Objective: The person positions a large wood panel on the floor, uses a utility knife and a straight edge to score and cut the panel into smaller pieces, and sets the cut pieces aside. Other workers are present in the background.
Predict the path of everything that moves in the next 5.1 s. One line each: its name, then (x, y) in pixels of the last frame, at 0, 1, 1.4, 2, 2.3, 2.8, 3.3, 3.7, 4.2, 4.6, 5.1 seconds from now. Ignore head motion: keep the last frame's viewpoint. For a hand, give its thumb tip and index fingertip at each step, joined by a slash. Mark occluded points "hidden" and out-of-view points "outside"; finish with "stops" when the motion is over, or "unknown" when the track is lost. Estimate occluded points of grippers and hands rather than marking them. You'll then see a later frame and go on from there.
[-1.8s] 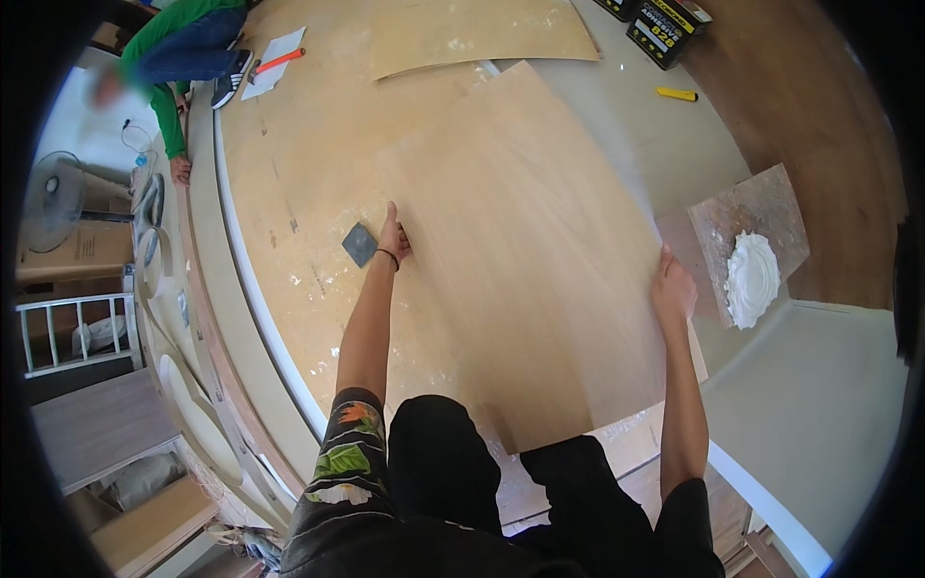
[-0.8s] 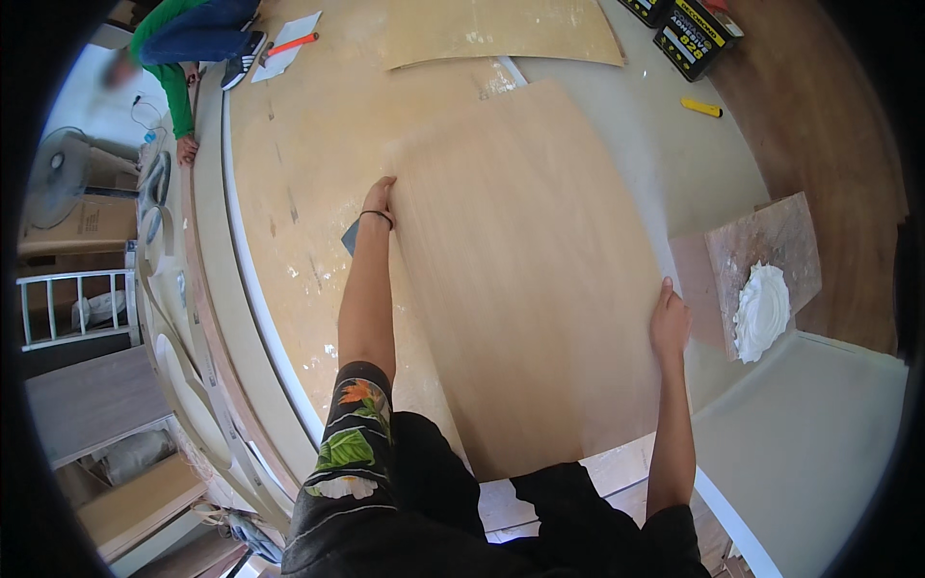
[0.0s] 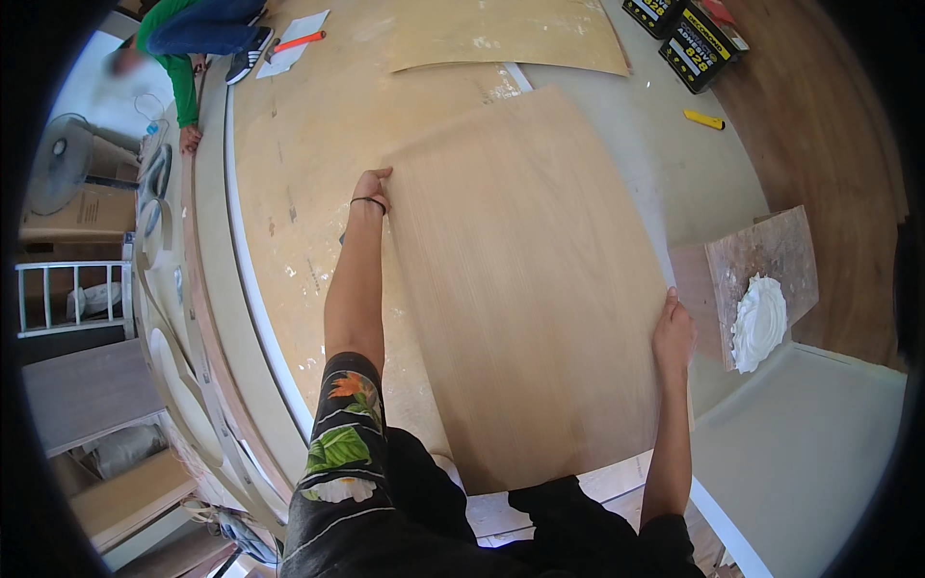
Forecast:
plywood panel with overhanging laminate: (528, 275) (558, 247) (545, 223) (534, 214) (471, 69) hidden (355, 172) (355, 196) (383, 246) (353, 203) (386, 73)
left hand: (393, 167)/(396, 170) (374, 177)/(378, 181) (396, 161)/(408, 164) (373, 146)/(389, 147) (254, 23)/(267, 14) (315, 113)/(353, 112) (263, 122)/(275, 107) (210, 91)/(229, 80) (216, 99)/(245, 80) (141, 21)/(179, 4) unknown
right hand: (674, 290)/(665, 312) (710, 219)/(707, 244) (723, 236)/(720, 268) (729, 247)/(723, 279) (767, 202)/(746, 224) unknown

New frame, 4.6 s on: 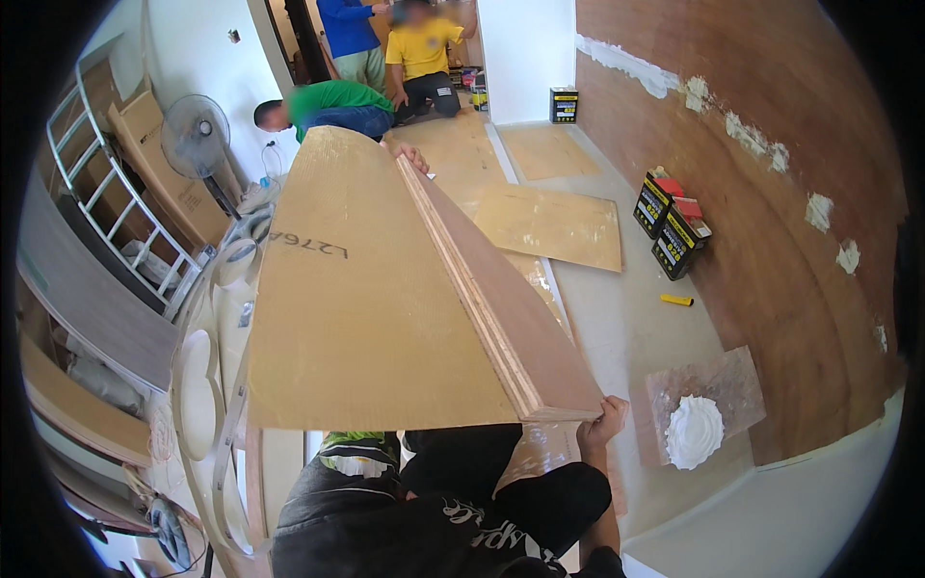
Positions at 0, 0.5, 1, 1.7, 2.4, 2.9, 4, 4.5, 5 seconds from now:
plywood panel with overhanging laminate: (455, 296) (498, 260) (525, 269) (602, 250) (634, 289) (624, 257) (515, 333) (503, 327) (501, 330)
left hand: (375, 147)/(401, 161) (390, 48)/(429, 73) (376, 56)/(425, 75) (437, 50)/(469, 61) (463, 135)/(494, 139) (473, 143)/(499, 150) (468, 225)/(467, 251) (389, 250)/(430, 270) (416, 292)/(458, 309)
right hand: (583, 405)/(600, 400) (562, 378)/(590, 332) (565, 399)/(609, 358) (664, 331)/(677, 327) (683, 346)/(702, 343) (680, 326)/(701, 326) (636, 493)/(649, 474) (608, 444)/(578, 459) (589, 433)/(571, 449)

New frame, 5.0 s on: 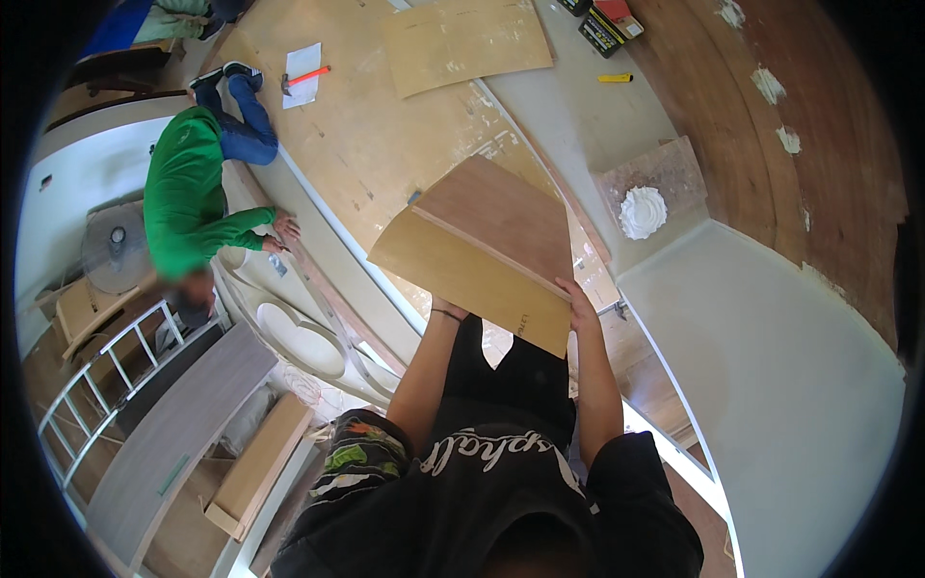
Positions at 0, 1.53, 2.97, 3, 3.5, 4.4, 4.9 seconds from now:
plywood panel with overhanging laminate: (488, 238) (502, 274) (450, 318) (452, 316) (384, 326) (314, 423) (386, 378)
left hand: (436, 259)/(461, 249) (420, 230)/(441, 231) (464, 395)/(456, 383) (468, 396)/(459, 384) (451, 414)/(436, 392) (321, 476)/(261, 463) (381, 473)/(356, 468)
right hand: (558, 279)/(553, 278) (627, 305)/(626, 311) (479, 244)/(503, 234) (481, 243)/(506, 234) (358, 227)/(390, 218) (321, 473)/(300, 463) (382, 498)/(353, 486)

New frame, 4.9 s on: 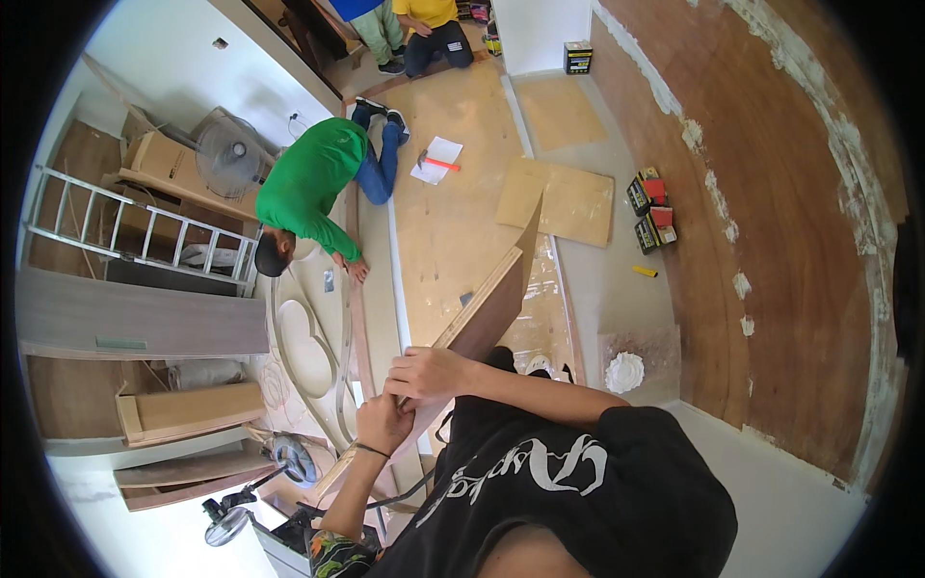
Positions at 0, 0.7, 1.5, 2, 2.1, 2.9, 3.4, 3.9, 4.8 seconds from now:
plywood panel with overhanging laminate: (465, 335) (499, 232) (462, 294) (516, 248) (517, 251) (518, 378) (488, 404) (494, 389) (494, 414)
yellow utility knife: (645, 270) (645, 270) (645, 270) (633, 271) (633, 265) (567, 225) (383, 301) (360, 296) (467, 228)
left hand: (406, 405)/(393, 392) (473, 274)/(463, 266) (491, 338)/(454, 330) (530, 296)/(514, 292) (532, 309)/(515, 308) (558, 396)/(546, 408) (530, 407)/(520, 418) (532, 386)/(525, 404) (549, 402)/(543, 421)
right hand: (408, 411)/(401, 387) (648, 302)/(650, 300) (641, 288)/(646, 277) (630, 279)/(638, 276) (631, 271)/(638, 266) (577, 219)/(567, 220) (387, 288)/(398, 290) (368, 281)/(367, 289) (477, 236)/(481, 232)

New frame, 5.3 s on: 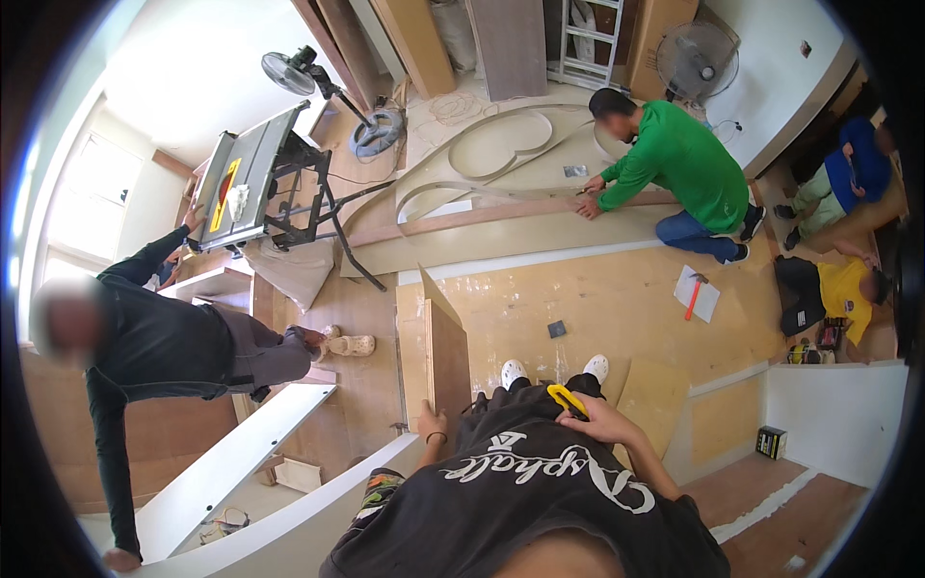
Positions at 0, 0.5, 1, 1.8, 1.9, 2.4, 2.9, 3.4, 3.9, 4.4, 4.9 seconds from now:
plywood panel with overhanging laminate: (445, 361) (460, 356) (466, 349) (469, 349) (471, 348) (548, 330) (685, 310) (788, 321) (794, 304) (793, 304) (767, 312)
yellow utility knife: (568, 402) (560, 392) (541, 397) (626, 421) (625, 427) (651, 450) (721, 414) (761, 376) (779, 345) (790, 338) (777, 349)
left hand: (444, 411)/(429, 409) (435, 412)/(423, 404) (431, 405)/(420, 395) (431, 394)/(419, 381) (434, 392)/(422, 378) (500, 367)/(494, 347) (649, 322)/(645, 305) (764, 300)/(764, 288) (808, 273)/(806, 264) (797, 289)/(794, 279) (759, 297)/(748, 289)
right hand: (564, 420)/(562, 405) (560, 421)/(556, 413) (537, 427)/(538, 417) (615, 409)/(613, 414) (622, 420)/(617, 425) (643, 451)/(641, 452) (717, 413)/(709, 415) (774, 370)/(756, 369) (785, 344)/(779, 336) (795, 336)/(785, 330) (783, 343)/(773, 343)

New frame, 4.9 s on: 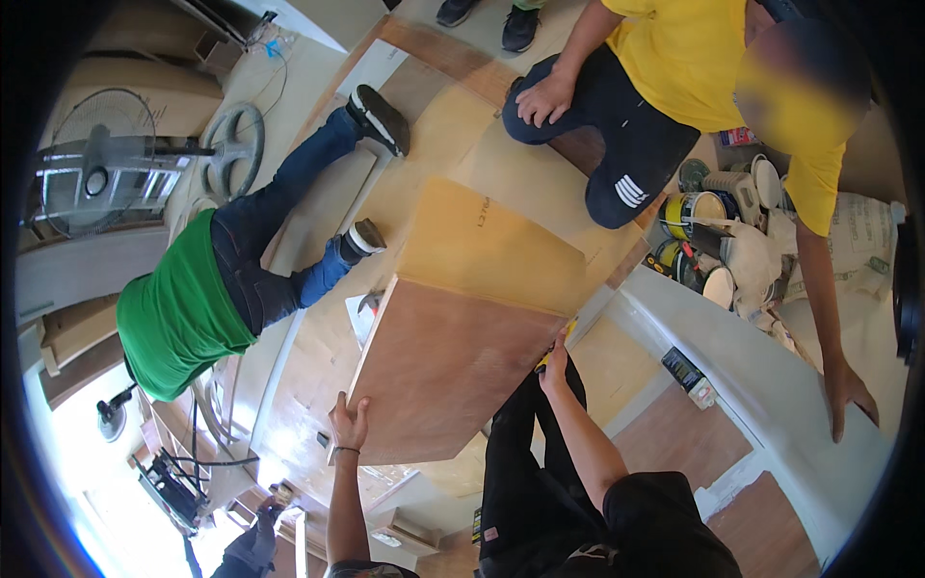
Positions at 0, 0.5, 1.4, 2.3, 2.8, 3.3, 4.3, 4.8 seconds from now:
plywood panel with overhanging laminate: (455, 340) (479, 446) (436, 441) (510, 482) (436, 483) (421, 461) (418, 447) (417, 441)
yellow utility knife: (554, 348) (521, 388) (407, 507) (439, 572) (411, 565) (409, 554) (404, 534) (407, 530)
large tan laminate sheet: (347, 347) (347, 347) (347, 347) (347, 347) (347, 347) (347, 347) (450, 334) (456, 324)
left hand: (368, 400)/(345, 396) (416, 507)/(390, 508) (426, 526)/(408, 533) (490, 566)/(473, 562) (463, 559)/(452, 568) (453, 537)/(447, 543) (448, 531)/(440, 533) (448, 526)/(439, 525)
right hand: (565, 328)/(545, 329) (576, 347)/(554, 341) (431, 526)/(424, 502) outside/(436, 571) (620, 313)/(615, 312) (610, 276)/(614, 279) (632, 271)/(622, 272) (638, 274)/(627, 278)

